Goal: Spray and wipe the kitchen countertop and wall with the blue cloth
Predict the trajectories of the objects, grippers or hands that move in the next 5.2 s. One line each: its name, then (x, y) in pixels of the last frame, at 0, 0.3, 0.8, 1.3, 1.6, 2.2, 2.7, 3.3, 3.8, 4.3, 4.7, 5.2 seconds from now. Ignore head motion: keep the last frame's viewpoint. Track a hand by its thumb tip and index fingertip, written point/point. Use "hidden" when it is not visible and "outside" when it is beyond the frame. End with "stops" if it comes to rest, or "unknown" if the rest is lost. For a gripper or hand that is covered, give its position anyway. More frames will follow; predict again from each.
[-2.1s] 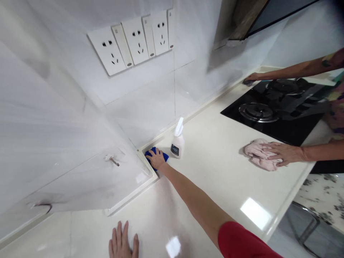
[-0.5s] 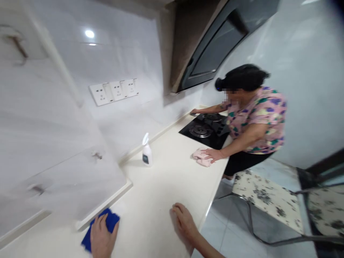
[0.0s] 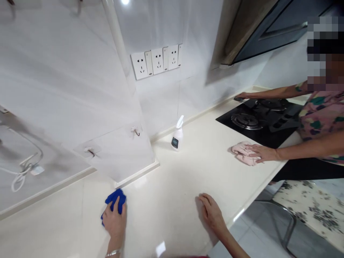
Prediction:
blue cloth: (114, 204) (139, 185) (167, 180) (116, 203) (71, 243) (106, 201) (108, 185) (106, 173) (107, 190) (113, 179) (110, 171) (108, 188)
left hand: (121, 204)/(116, 198) (144, 188)/(142, 182) (175, 188)/(173, 176) (121, 208)/(119, 199) (82, 239)/(72, 238) (113, 205)/(110, 195) (110, 191)/(113, 180) (110, 176)/(111, 167) (107, 195)/(108, 187) (112, 186)/(114, 176) (110, 176)/(112, 168) (108, 195)/(113, 184)
right hand: (205, 207)/(198, 199) (205, 207)/(198, 199) (205, 206)/(198, 198) (205, 207)/(198, 199) (205, 206)/(198, 199) (204, 207)/(199, 200) (206, 209)/(202, 201) (208, 207)/(205, 201) (205, 206)/(202, 199) stops

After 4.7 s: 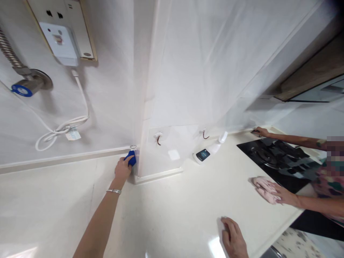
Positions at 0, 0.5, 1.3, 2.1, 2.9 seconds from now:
blue cloth: (130, 159) (125, 176) (124, 204) (119, 162) (157, 209)
left hand: (129, 164)/(132, 156) (124, 185)/(131, 174) (130, 211)/(133, 197) (128, 162)/(127, 155) (171, 217)/(170, 203)

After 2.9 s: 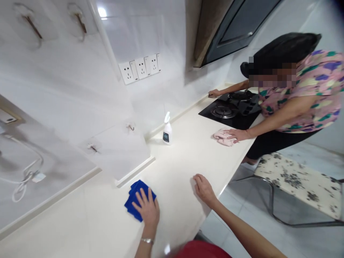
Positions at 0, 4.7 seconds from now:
blue cloth: (140, 199) (141, 187)
left hand: (153, 200)/(149, 190) (123, 245)/(117, 236)
right hand: (197, 185)/(192, 179) (145, 193)/(139, 188)

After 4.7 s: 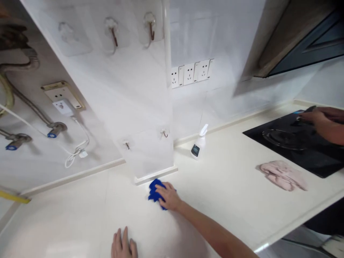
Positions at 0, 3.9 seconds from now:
right hand: (160, 200)/(155, 192) (217, 237)/(212, 227)

